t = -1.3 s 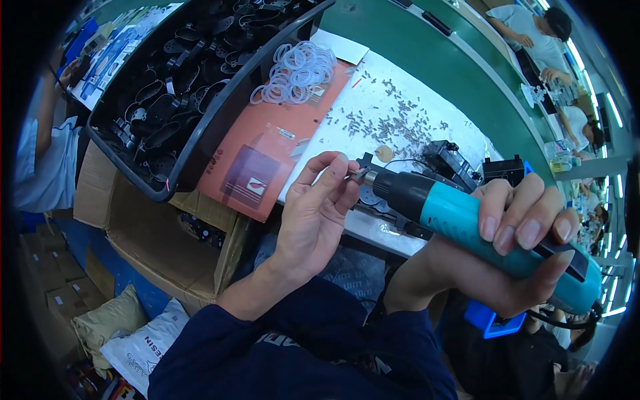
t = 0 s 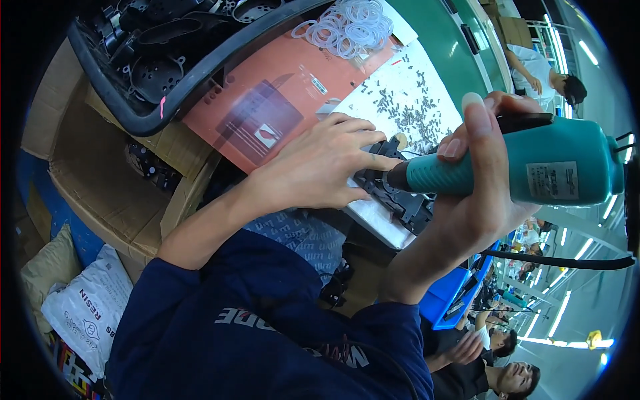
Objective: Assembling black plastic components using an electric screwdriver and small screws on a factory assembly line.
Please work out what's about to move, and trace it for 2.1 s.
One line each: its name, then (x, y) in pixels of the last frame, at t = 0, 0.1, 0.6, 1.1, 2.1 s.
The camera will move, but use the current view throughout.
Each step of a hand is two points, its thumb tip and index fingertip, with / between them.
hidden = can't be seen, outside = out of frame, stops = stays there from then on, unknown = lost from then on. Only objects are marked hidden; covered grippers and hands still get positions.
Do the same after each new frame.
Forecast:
teal electric screwdriver: (505, 165) (501, 159) (499, 141) (496, 156) (485, 299)
black plastic component: (373, 180) (372, 180) (371, 177) (370, 179) (508, 29)
left hand: (366, 190)/(396, 164) (365, 192)/(393, 165) (365, 188)/(390, 159) (362, 188)/(394, 166) (513, 6)/(499, 3)
right hand: (470, 100)/(504, 88) (459, 93)/(498, 83) (452, 77)/(488, 67) (438, 104)/(471, 102) (501, 312)/(505, 303)

